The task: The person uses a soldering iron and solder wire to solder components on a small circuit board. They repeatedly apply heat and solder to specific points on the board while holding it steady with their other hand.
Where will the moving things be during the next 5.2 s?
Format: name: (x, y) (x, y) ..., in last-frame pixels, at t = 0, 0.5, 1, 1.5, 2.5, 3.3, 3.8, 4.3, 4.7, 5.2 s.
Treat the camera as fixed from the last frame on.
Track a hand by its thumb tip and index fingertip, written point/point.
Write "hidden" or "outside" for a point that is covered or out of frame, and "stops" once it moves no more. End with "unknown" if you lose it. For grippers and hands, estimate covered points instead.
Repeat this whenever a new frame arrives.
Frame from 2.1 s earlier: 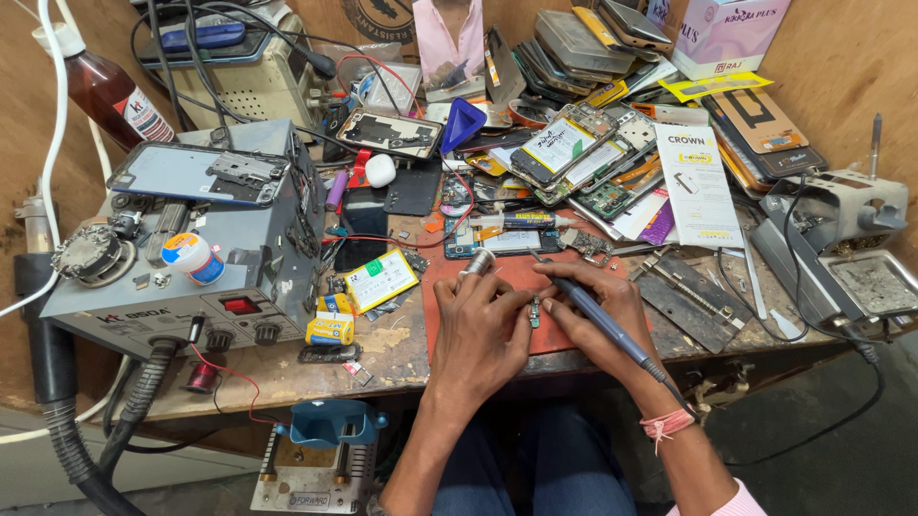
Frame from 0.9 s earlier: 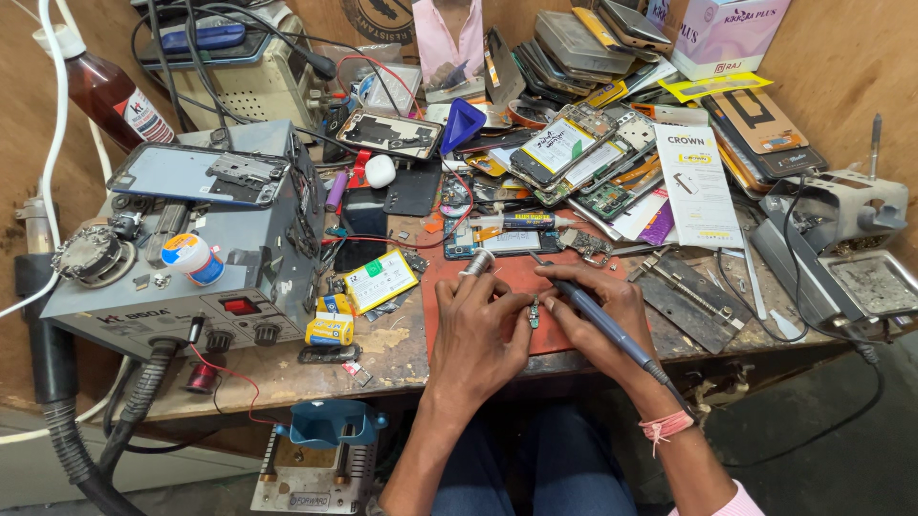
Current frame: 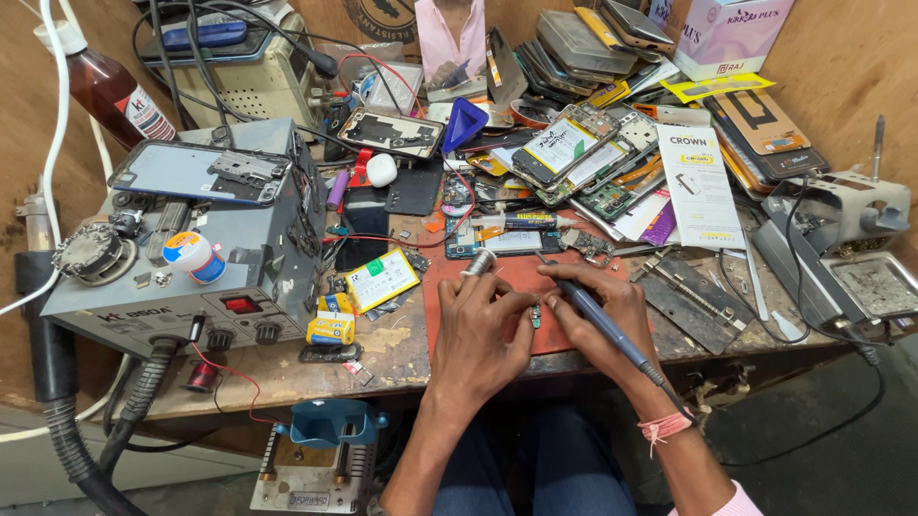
blue soldering iron: (610, 328) (608, 327) (608, 328) (608, 328) (608, 329) (608, 329) (609, 330) (611, 329) (630, 315) (633, 316)
left hand: (526, 316)/(531, 300) (526, 316)/(533, 295) (525, 316)/(532, 296) (524, 315)/(529, 298) (523, 315)/(530, 296) (524, 315)/(529, 298) (526, 315)/(531, 298) (525, 307)/(526, 295) (493, 292)/(464, 243) (488, 283)/(480, 257)
right hand: (550, 299)/(544, 267) (549, 301)/(540, 269) (549, 301)/(540, 268) (550, 301)/(541, 268) (548, 301)/(541, 269) (549, 300)/(540, 270) (549, 301)/(540, 269) (547, 296)/(545, 267) (576, 276)/(572, 252) (571, 281)/(565, 265)

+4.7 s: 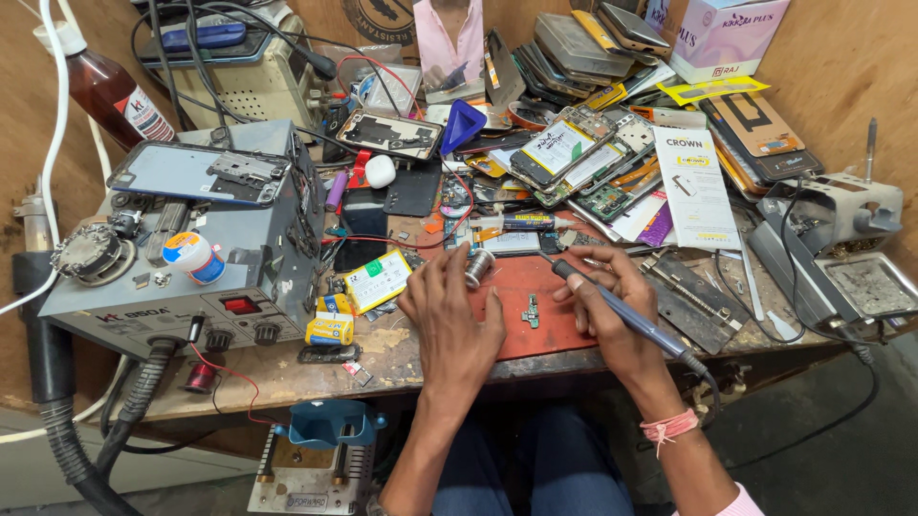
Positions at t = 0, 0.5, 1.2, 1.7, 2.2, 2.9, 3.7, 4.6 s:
blue soldering iron: (628, 315) (631, 317) (648, 323) (625, 319) (615, 323) (647, 315) (656, 325) (654, 320)
spool of solder wire: (478, 268) (485, 269) (505, 281) (508, 280) (512, 278) (500, 281) (504, 299) (507, 298)
left hand: (492, 293)/(462, 244) (487, 285)/(479, 258) (511, 296)/(502, 253) (520, 292)/(510, 267) (514, 287)/(513, 261) (514, 293)/(503, 252) (513, 308)/(506, 274) (511, 307)/(507, 271)
right hand: (575, 277)/(570, 253) (570, 282)/(563, 266) (578, 291)/(575, 287) (553, 286)/(551, 266) (548, 293)/(556, 284) (589, 273)/(574, 264) (574, 303)/(584, 306) (567, 301)/(581, 308)

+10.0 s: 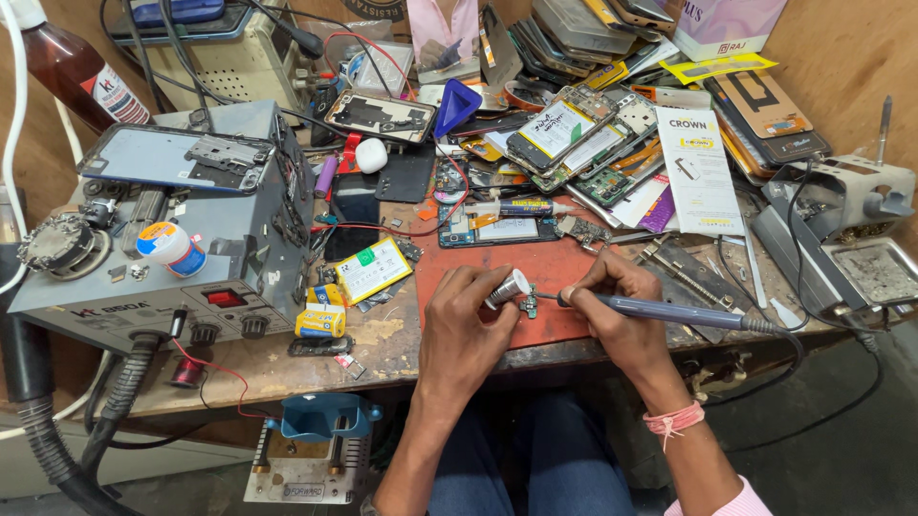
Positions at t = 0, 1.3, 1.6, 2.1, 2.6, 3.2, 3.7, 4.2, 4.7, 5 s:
blue soldering iron: (658, 311) (661, 312) (660, 312) (659, 313) (664, 313) (653, 304) (629, 312) stops
spool of solder wire: (508, 288) (510, 288) (510, 288) (511, 287) (510, 287) (475, 277) (463, 261) stops
left hand: (510, 301)/(507, 266) (510, 301)/(509, 264) (512, 301)/(511, 264) (511, 302)/(510, 265) (511, 300)/(510, 263) (487, 283)/(471, 261) (541, 317)/(513, 299) (519, 298)/(517, 289) stops
right hand: (568, 289)/(583, 300) (571, 287)/(584, 299) (571, 287)/(584, 299) (571, 289)/(584, 300) (575, 285)/(588, 300) (575, 255)/(564, 249) (551, 287)/(549, 258) (556, 291)/(550, 249) (548, 291)/(548, 252) (547, 293)/(548, 253)

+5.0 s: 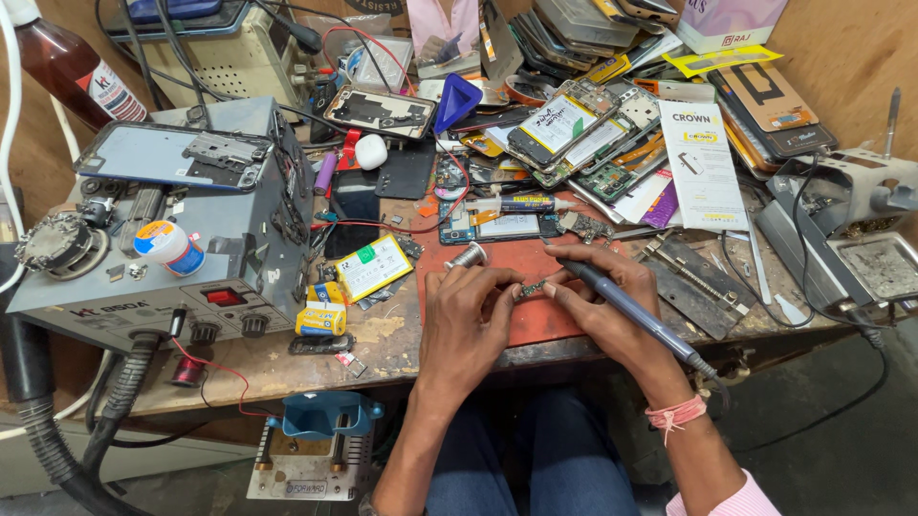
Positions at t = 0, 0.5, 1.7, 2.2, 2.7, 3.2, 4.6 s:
blue soldering iron: (628, 308) (661, 307) (615, 295) (615, 295) (615, 295) (635, 298) (626, 315)
right hand: (549, 286)/(550, 246) (612, 244)/(628, 238) (559, 273)/(568, 255) (560, 272)/(568, 254) (559, 274)/(570, 255) (579, 260)/(587, 243) (556, 295)/(566, 288)

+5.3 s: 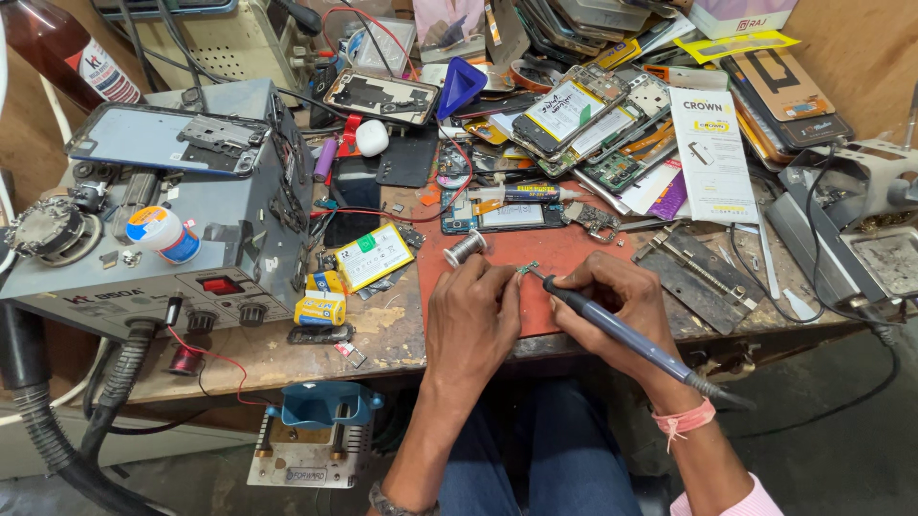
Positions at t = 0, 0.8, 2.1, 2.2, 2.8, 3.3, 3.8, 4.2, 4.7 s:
blue soldering iron: (617, 330) (626, 325) (630, 319) (631, 320) (635, 317) (634, 313) (636, 311) (636, 310) (624, 331)
right hand: (559, 300)/(564, 290) (558, 298)/(568, 292) (563, 288)/(574, 283) (561, 292)/(573, 288) (564, 292)/(576, 288) (567, 281)/(578, 278) (567, 280)/(579, 277) (567, 278)/(578, 273) (571, 287)/(587, 283)

